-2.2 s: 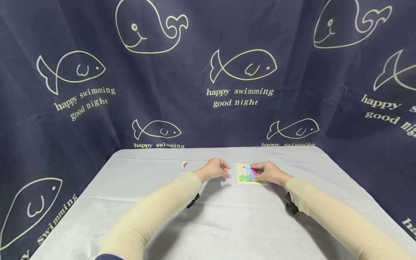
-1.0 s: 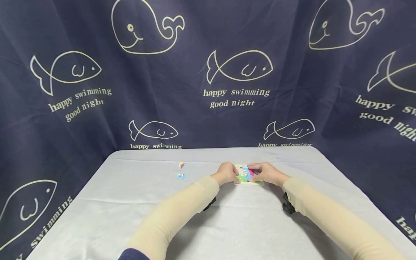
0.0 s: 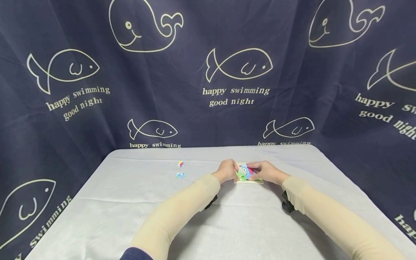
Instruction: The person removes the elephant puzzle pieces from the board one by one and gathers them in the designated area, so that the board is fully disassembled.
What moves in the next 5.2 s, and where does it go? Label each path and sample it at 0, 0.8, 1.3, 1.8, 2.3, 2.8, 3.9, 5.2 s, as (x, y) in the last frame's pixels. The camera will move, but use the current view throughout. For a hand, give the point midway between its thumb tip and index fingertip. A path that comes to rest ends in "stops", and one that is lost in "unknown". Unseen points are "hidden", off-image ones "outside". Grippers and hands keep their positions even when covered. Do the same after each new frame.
green puzzle piece: (240, 175) (232, 173) (229, 172) (223, 172) (215, 173) (203, 180) (180, 187) (177, 188)
left hand: (241, 177) (234, 171) (230, 170) (225, 169) (219, 170) (206, 177) (181, 184) (177, 187)

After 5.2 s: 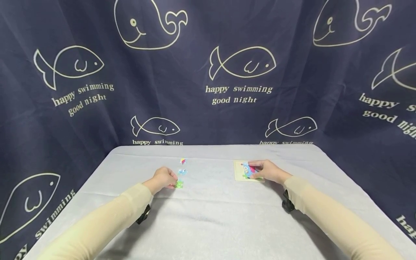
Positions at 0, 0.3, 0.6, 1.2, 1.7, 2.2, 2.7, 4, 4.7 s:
left hand: (179, 184) (178, 182) (180, 181) (190, 176) (198, 173) (209, 170) (220, 167) (237, 166) (244, 167)

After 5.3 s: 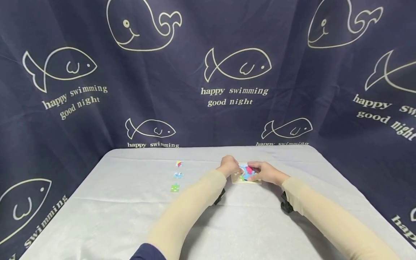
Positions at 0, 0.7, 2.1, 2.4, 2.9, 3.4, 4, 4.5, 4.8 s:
light blue puzzle piece with pink tip: (243, 165) (243, 165) hidden (241, 163) (235, 160) (229, 160) (226, 159) (221, 160) (217, 159)

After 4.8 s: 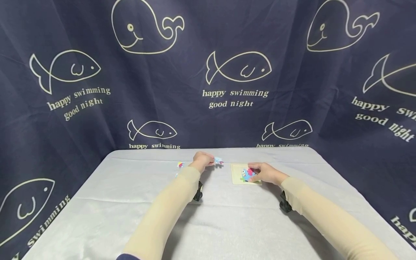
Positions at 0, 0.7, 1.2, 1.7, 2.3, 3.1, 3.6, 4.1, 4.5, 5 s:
light blue puzzle piece with pink tip: (218, 160) (206, 159) (203, 163) stops
left hand: (218, 160) (206, 159) (202, 162) (199, 164) (196, 164) (204, 162) (207, 162) (213, 162) (220, 164) (226, 165)

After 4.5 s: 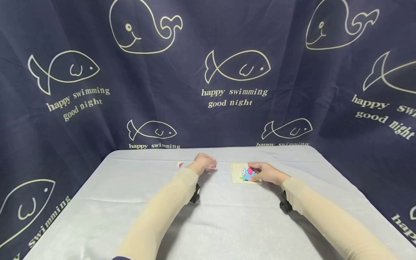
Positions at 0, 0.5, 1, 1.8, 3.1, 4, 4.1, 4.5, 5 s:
blue puzzle piece with elephant eyes: (245, 171) (245, 171) (245, 171) (245, 171) (245, 171) (245, 170) (244, 169) (239, 167) (230, 164)
left hand: (220, 163) (226, 164) (232, 165) (243, 170) (247, 174) (246, 171) (245, 170) (241, 167) (233, 163)

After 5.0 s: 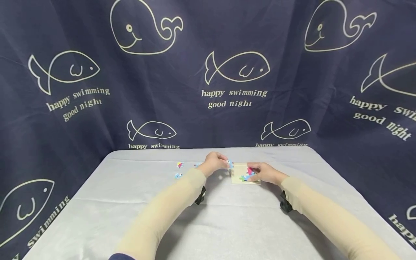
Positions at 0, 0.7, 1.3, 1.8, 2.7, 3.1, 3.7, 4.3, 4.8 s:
blue puzzle piece with elephant eyes: (230, 164) (218, 166) (211, 168) (205, 172) (199, 178) stops
left hand: (232, 164) (220, 165) (213, 168) (207, 172) (201, 180) (201, 181) (201, 180) (206, 175) (213, 174)

